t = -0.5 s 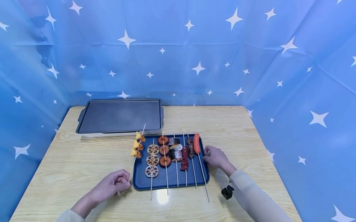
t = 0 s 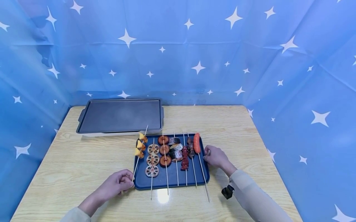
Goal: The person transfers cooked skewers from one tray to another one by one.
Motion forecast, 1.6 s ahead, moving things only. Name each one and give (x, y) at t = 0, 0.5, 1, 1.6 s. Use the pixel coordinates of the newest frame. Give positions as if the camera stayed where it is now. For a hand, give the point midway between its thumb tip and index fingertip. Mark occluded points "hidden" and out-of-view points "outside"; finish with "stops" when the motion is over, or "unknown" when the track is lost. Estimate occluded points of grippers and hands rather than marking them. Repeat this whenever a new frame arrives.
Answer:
skewer with three yellow grilled pieces: (140, 146) (141, 152) (140, 155) (140, 156)
left hand: (138, 183) (138, 190) (138, 191) (141, 191)

